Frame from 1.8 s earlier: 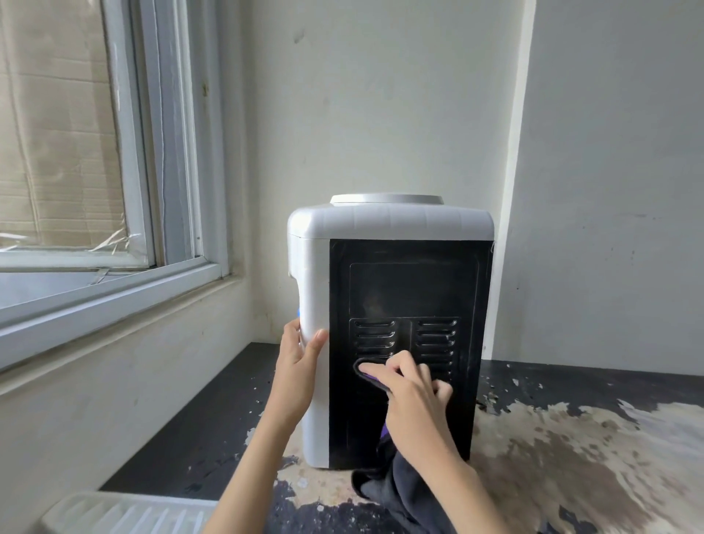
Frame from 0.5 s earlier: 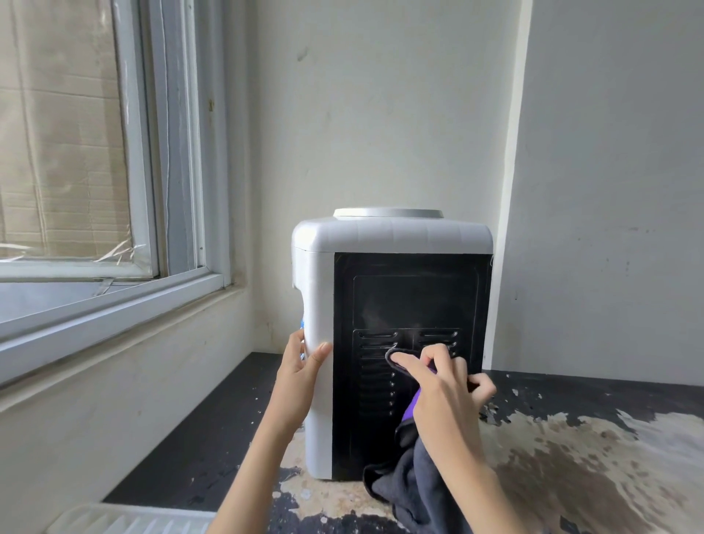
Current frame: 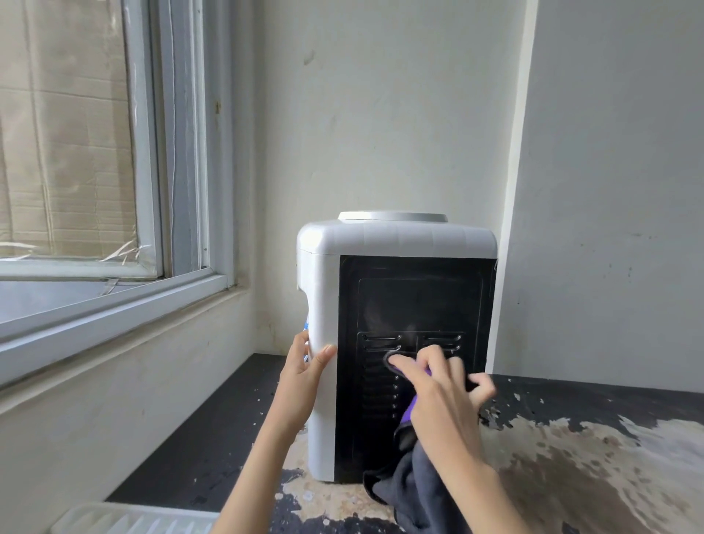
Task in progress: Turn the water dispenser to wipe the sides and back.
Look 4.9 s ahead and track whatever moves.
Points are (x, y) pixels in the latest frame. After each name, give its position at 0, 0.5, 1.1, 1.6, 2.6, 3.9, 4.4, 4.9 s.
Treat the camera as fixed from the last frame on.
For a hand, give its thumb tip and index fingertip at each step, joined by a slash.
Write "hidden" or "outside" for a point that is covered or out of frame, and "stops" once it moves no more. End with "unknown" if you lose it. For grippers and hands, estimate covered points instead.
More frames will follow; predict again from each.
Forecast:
grey and purple cloth: (414, 476) (398, 485) (418, 464) (403, 470) (415, 447) (469, 465) (461, 495) (484, 473)
left hand: (336, 341)/(332, 329) (333, 342)/(331, 327) (333, 343)/(329, 325) (335, 345)/(331, 326) (334, 345)/(330, 329) (337, 357)/(306, 332) (453, 405)/(395, 355) (444, 400)/(395, 352)
right hand: (443, 415)/(394, 362) (434, 408)/(396, 371) (448, 400)/(405, 355) (412, 393)/(366, 366) (439, 384)/(401, 337) (501, 401)/(510, 365) (456, 410)/(461, 392) (504, 373)/(503, 342)

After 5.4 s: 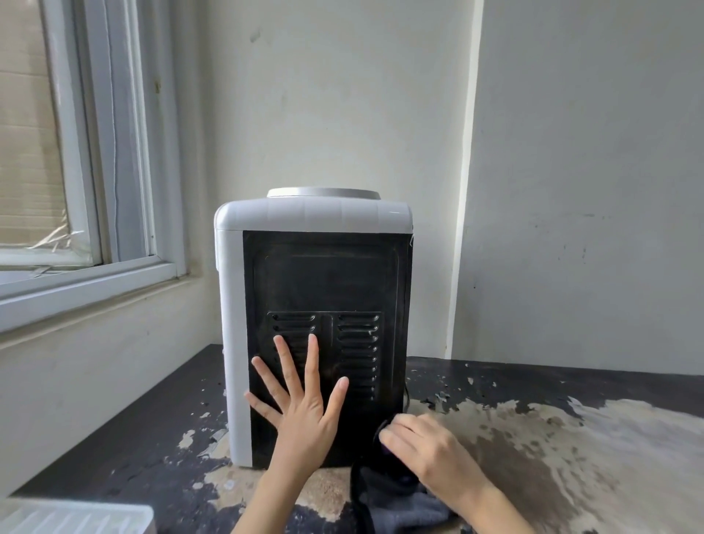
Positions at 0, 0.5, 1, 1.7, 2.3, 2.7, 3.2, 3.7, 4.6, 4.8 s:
white and black water dispenser: (316, 327) (316, 327) (316, 327) (302, 330) (268, 326) (264, 326) (262, 329) (323, 330) (372, 327) (372, 327)
grey and purple cloth: (396, 484) (415, 454) (422, 460) (424, 464) (406, 436) (412, 434) (392, 433) (411, 450) (423, 459) (476, 425)
left hand: (348, 384)/(311, 336) (335, 389)/(308, 339) (350, 373)/(318, 324) (389, 307)/(341, 246) (319, 277)/(285, 226) (301, 309)/(307, 255) (296, 332)/(307, 289) (310, 322)/(310, 287) (326, 326)/(312, 279) (339, 329)/(315, 276)
right hand: (395, 434)/(380, 430) (418, 378)/(396, 369) (439, 402)/(414, 365) (377, 381)/(373, 362) (287, 413)/(307, 388) (384, 329)/(382, 322) (371, 336)/(370, 348) (431, 351)/(435, 372) (473, 341)/(453, 360) (541, 249)/(511, 266)

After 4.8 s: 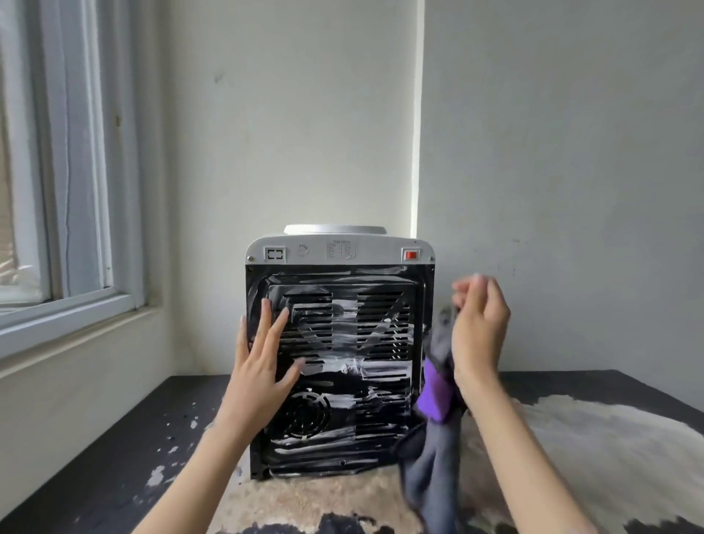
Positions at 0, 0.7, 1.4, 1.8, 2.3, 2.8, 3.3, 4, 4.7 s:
grey and purple cloth: (433, 429) (387, 427) (354, 380) (398, 363) (396, 341) (341, 359) (425, 349) (316, 373) (378, 369)
left hand: (312, 355)/(289, 307) (349, 392)/(366, 399) (350, 344)/(340, 328) (271, 312)/(265, 285) unknown
right hand: (475, 280)/(454, 295) (396, 360)/(394, 341) (370, 356)/(354, 361) (393, 329)/(406, 311) (331, 292)/(376, 262) (310, 312)/(302, 281) (406, 312)/(414, 289) (294, 322)/(286, 290) (329, 309)/(325, 288)

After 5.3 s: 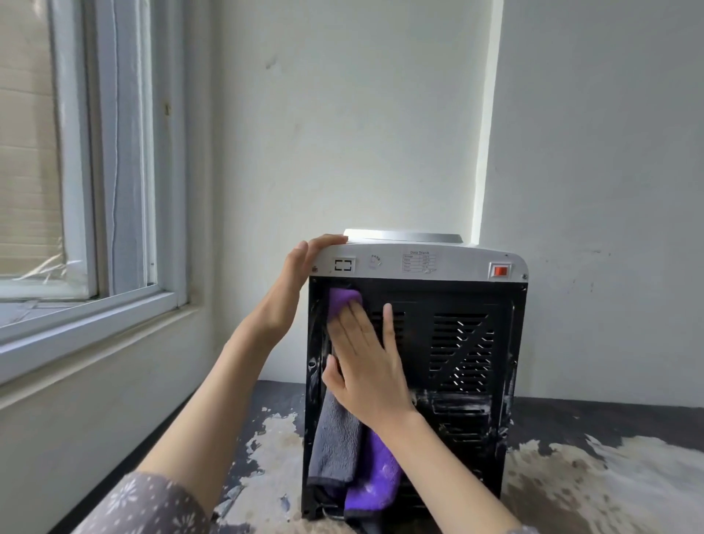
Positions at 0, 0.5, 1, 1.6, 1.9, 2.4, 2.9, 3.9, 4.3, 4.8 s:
grey and purple cloth: (354, 424) (364, 440) (369, 493) (367, 510) (375, 494) (356, 497) (353, 504) outside (515, 426) (501, 490)
left hand: (304, 244)/(350, 244) (303, 247)/(347, 245) (303, 248)/(348, 245) (313, 254)/(336, 245) (297, 319)/(317, 294) (291, 350)/(309, 321) (285, 381)/(306, 355) (391, 405)/(392, 347) (415, 376)/(408, 325) (412, 373)/(405, 324)
right hand: (335, 356)/(337, 317) (356, 356)/(334, 321) (345, 465)/(309, 443) (361, 483)/(337, 473) (364, 434)/(333, 400) (354, 518)/(348, 524) outside (555, 447)/(538, 393) (489, 350)/(489, 315) (515, 487)/(504, 489)

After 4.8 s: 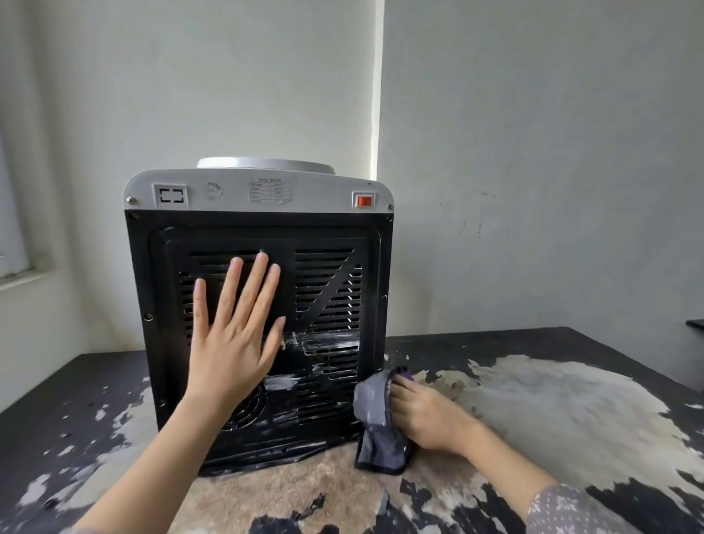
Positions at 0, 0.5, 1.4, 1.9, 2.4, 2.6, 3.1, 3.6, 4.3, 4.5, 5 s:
grey and purple cloth: (381, 418) (389, 396) (400, 423) (397, 413) (416, 434) (410, 434) (322, 468) (350, 467) (375, 462) (354, 463) (321, 471)
left hand: (277, 317)/(266, 264) (278, 318)/(266, 265) (278, 319)/(266, 267) (279, 319)/(267, 267) (239, 373)/(234, 319) (179, 416)/(169, 370) (156, 433)/(159, 391) (166, 436)/(157, 395) (166, 436)/(163, 400) (167, 434)/(161, 400) (161, 436)/(158, 399)
right hand: (392, 413)/(384, 417) (400, 364)/(379, 350) (386, 422)/(374, 431) (395, 363)/(377, 368) (395, 479)/(358, 447) (380, 447)/(344, 425) (223, 492)/(200, 493) (314, 473)/(301, 486) (384, 425)/(364, 425) (351, 428)/(332, 419) (225, 492)/(207, 468)

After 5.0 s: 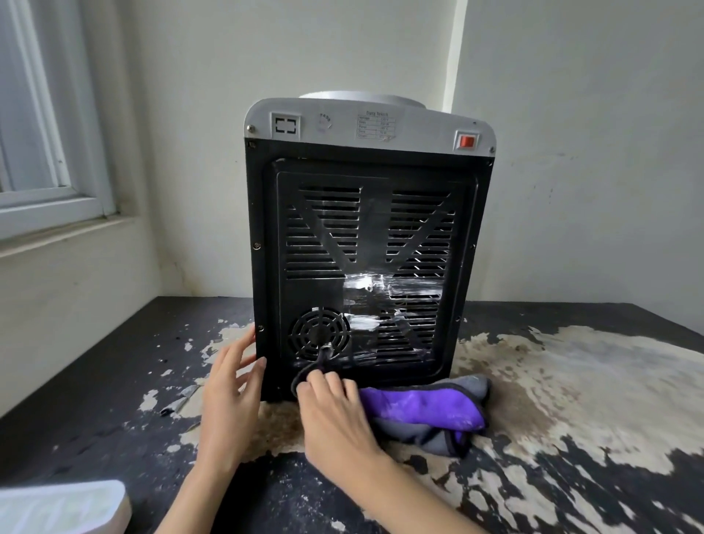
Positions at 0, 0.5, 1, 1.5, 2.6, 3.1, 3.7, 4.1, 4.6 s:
grey and purple cloth: (407, 407) (420, 402) (390, 411) (493, 421) (465, 431) (459, 435) (458, 439) (469, 418) (402, 413)
left hand: (263, 361)/(261, 328) (309, 375)/(317, 367) (340, 410)/(347, 394) (321, 382)/(334, 369) (304, 380)/(321, 363) (304, 379)/(319, 367) (285, 369)/(300, 351) (255, 365)/(254, 325) (239, 377)/(265, 334)
right hand: (319, 416)/(300, 395) (347, 405)/(329, 403) (437, 410)/(453, 409) (603, 329)/(579, 327) (488, 388)/(445, 355) (468, 416)/(411, 377) (486, 431)/(446, 394) (413, 378)/(377, 366) (315, 404)/(275, 376)

